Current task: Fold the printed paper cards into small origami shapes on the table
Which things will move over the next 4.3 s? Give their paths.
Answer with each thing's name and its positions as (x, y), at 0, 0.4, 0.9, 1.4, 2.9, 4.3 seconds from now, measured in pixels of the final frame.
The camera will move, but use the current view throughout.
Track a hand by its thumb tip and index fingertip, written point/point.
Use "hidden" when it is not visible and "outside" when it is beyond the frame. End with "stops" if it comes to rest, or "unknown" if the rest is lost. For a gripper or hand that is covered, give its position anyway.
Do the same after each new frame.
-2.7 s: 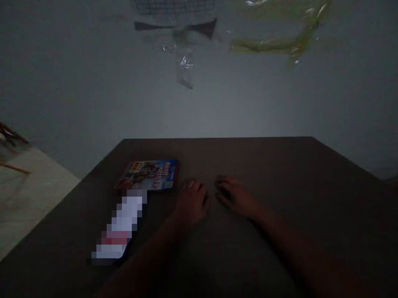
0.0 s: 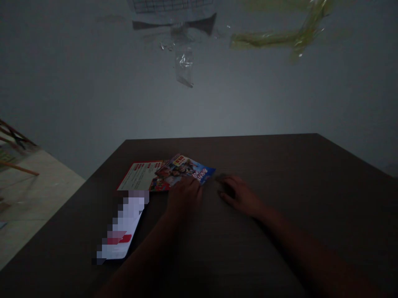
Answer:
colorful printed paper flyer: (184, 172) (204, 179) (214, 180) (212, 181) (223, 191) (220, 190)
left hand: (199, 187)/(198, 188) (217, 202)/(218, 201) (219, 201)/(219, 199) (214, 192)/(215, 190) (213, 190)/(215, 196) (211, 186)/(214, 191)
right hand: (222, 194)/(218, 182) (227, 193)/(223, 171) (233, 192)/(228, 172) (230, 181)/(239, 160) (226, 190)/(228, 179) (218, 189)/(223, 176)

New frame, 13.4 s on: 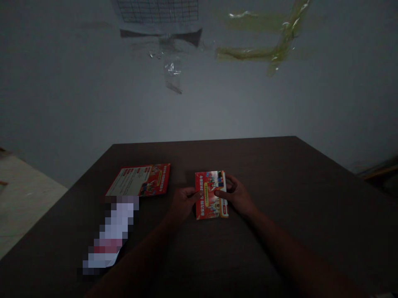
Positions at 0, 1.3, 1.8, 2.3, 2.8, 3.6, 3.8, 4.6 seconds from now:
right hand: (217, 194)/(219, 177) (221, 190)/(221, 192) (222, 188)/(220, 190) (222, 185)/(221, 187) (224, 183)/(222, 184) (225, 180)/(223, 181) (225, 180)/(223, 180) (227, 177)/(225, 178)

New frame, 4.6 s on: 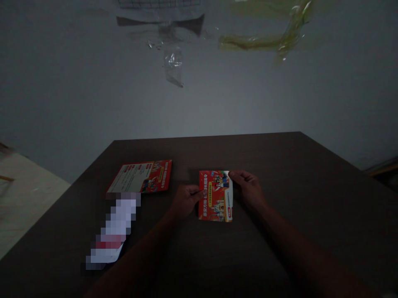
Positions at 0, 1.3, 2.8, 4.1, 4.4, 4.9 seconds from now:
colorful printed paper flyer: (216, 195) (212, 192) (210, 189) stops
left hand: (208, 192)/(210, 192) (205, 188)/(205, 192) (203, 187)/(204, 190) (201, 185)/(202, 187) stops
right hand: (231, 174)/(229, 175) (223, 188)/(222, 190) (223, 198)/(222, 197) (223, 200)/(222, 197) (222, 200)/(223, 198) (224, 197)/(221, 185)

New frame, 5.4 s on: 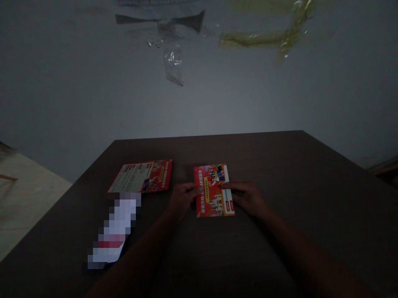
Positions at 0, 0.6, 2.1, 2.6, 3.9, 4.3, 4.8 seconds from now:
colorful printed paper flyer: (214, 190) (215, 191) (217, 191) (217, 186) (217, 200) stops
left hand: (204, 187)/(205, 190) (204, 188)/(207, 190) (213, 208)/(216, 192) (203, 187)/(205, 195) (218, 204)/(223, 202) stops
right hand: (226, 194)/(220, 188) (226, 194)/(221, 187) (228, 198)/(224, 188) (229, 184)/(227, 188) (227, 192)/(225, 193) (227, 196)/(225, 194) (230, 208)/(225, 190)

